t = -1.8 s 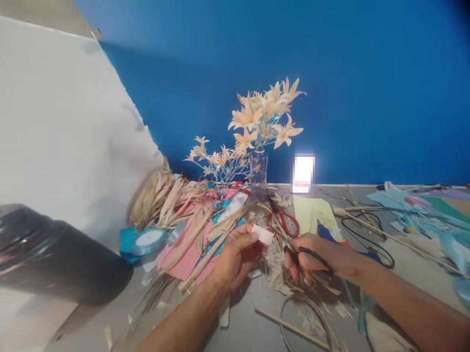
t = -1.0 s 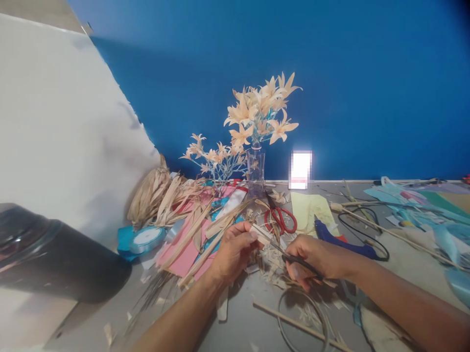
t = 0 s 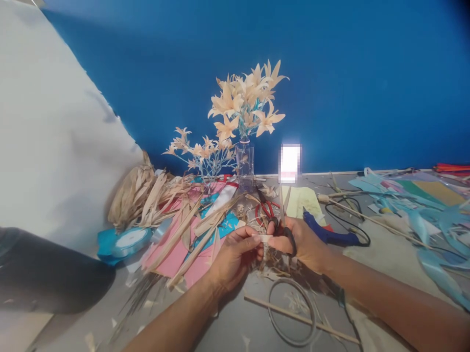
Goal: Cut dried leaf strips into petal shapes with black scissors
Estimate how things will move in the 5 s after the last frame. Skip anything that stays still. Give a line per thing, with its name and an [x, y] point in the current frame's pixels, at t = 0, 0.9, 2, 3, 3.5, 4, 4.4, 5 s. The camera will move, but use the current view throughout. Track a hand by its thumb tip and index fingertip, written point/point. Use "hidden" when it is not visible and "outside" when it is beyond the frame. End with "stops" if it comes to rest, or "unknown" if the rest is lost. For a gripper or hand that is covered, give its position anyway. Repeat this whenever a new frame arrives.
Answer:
black scissors: [282, 227] [270, 248] [286, 222] [263, 248] stops
small dried leaf piece: [264, 239] [247, 230] [266, 237] [247, 222] stops
left hand: [261, 239]/[257, 242] [244, 229]/[240, 230] [266, 242]/[263, 245] [251, 228]/[245, 233] stops
right hand: [265, 244]/[271, 238] [273, 261]/[284, 276] [269, 237]/[270, 230] [260, 255]/[273, 283] [258, 259]/[272, 279] [257, 258]/[274, 280] [258, 259]/[274, 282] [258, 260]/[275, 285]

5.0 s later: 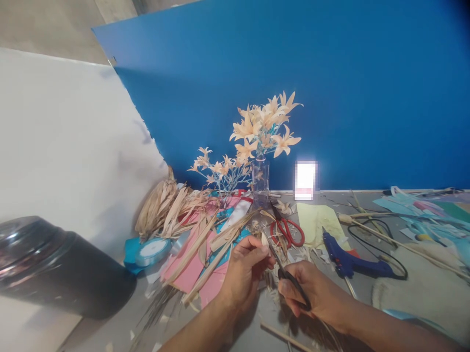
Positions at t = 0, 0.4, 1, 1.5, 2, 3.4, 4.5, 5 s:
black scissors: [282, 271] [283, 272] [293, 255] [297, 252] [289, 262] [300, 250] [284, 267] [303, 245]
small dried leaf piece: [264, 241] [264, 241] [269, 243] [279, 257] [265, 246] [282, 266] [270, 246] [283, 259]
left hand: [269, 248]/[260, 252] [269, 249]/[260, 253] [272, 250]/[265, 255] [276, 253]/[274, 262] [267, 246]/[259, 251] [281, 267]/[277, 269] [271, 250]/[267, 256] [284, 264]/[279, 271]
right hand: [278, 282]/[296, 314] [278, 280]/[299, 315] [276, 271]/[283, 267] [286, 270]/[288, 262] [278, 277]/[289, 283] [287, 270]/[290, 263] [272, 283]/[288, 299] [286, 261]/[289, 255]

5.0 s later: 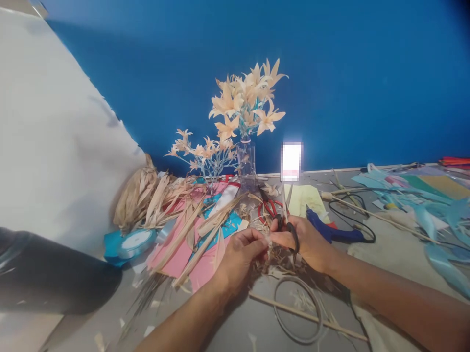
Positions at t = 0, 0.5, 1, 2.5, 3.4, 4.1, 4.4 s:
black scissors: [286, 223] [288, 222] [289, 221] [293, 215] [363, 156] [341, 168] [317, 185]
small dried leaf piece: [268, 238] [269, 239] [269, 239] [271, 233] [276, 187] hidden hidden
left hand: [269, 242]/[264, 248] [272, 242]/[267, 247] [275, 248]/[268, 246] [270, 238]/[265, 244] [276, 185]/[275, 187] [247, 199]/[250, 203] [246, 231]/[249, 237]
right hand: [270, 239]/[274, 233] [272, 238]/[275, 232] [273, 237]/[275, 233] [279, 231]/[278, 225] [334, 164]/[338, 178] [320, 177]/[321, 183] [299, 198]/[304, 203]

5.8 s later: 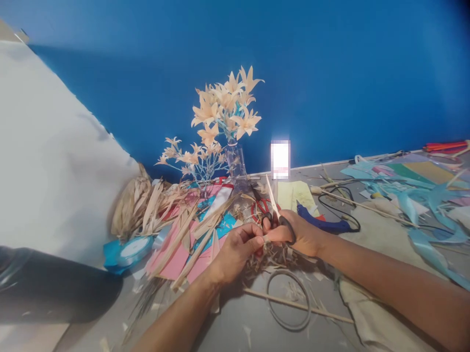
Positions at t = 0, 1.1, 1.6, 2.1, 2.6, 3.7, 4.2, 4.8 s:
black scissors: [278, 217] [277, 214] [276, 214] [276, 214] [274, 219] [277, 215] [268, 226] [261, 238]
small dried leaf piece: [264, 238] [261, 236] [260, 238] [258, 241] [263, 238] [256, 230] [246, 223] [242, 220]
left hand: [267, 239]/[260, 243] [266, 245]/[263, 239] [249, 241]/[259, 237] [240, 230]/[256, 243] [260, 241]/[255, 246] [250, 228]/[253, 231] [253, 227]/[250, 234] [246, 225]/[246, 232]
right hand: [268, 238]/[272, 235] [266, 233]/[269, 230] [267, 233]/[271, 233] [266, 237]/[272, 238] [265, 235]/[268, 236] [261, 232]/[269, 227] [254, 241]/[263, 241] [258, 250]/[273, 262]

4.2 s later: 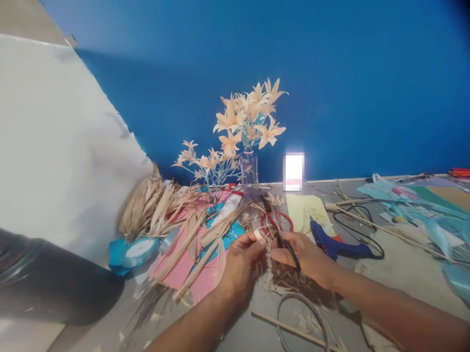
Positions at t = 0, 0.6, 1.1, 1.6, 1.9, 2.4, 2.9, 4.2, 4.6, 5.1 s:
black scissors: [283, 242] [276, 254] [276, 254] [276, 255] [275, 257] [275, 255] [279, 249] [285, 258] stops
left hand: [268, 241]/[263, 247] [259, 237]/[259, 245] [260, 237]/[259, 246] [263, 236]/[256, 244] [262, 237]/[257, 245] [261, 237]/[257, 244] [253, 236]/[249, 238] [251, 237]/[248, 237] [252, 239]/[247, 238] [253, 241]/[249, 240]
right hand: [268, 256]/[276, 257] [274, 267]/[287, 282] [271, 269]/[289, 286] [273, 267]/[288, 288] [272, 269]/[289, 288] [272, 266]/[289, 290] [280, 257]/[292, 279] [285, 273]/[302, 283] [284, 273]/[303, 285] [286, 277]/[304, 288]

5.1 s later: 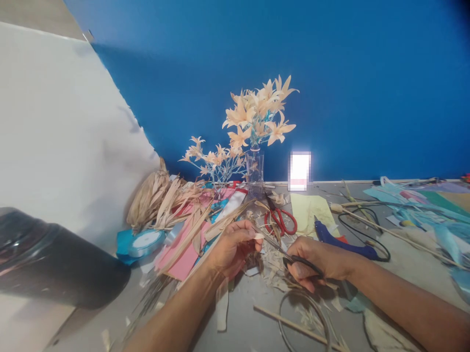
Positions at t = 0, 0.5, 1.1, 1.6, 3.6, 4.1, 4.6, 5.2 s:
black scissors: [289, 257] [286, 254] [287, 254] [285, 244] hidden hidden hidden [299, 234]
small dried leaf piece: [259, 237] [259, 233] [258, 233] [265, 234] hidden [270, 241] [283, 253] [283, 249]
right hand: [290, 272]/[307, 285] [288, 270]/[306, 282] [286, 271]/[305, 279] [279, 260]/[291, 268] [300, 171]/[312, 178] [285, 262]/[282, 252] [288, 271]/[286, 273] [295, 259]/[287, 239]

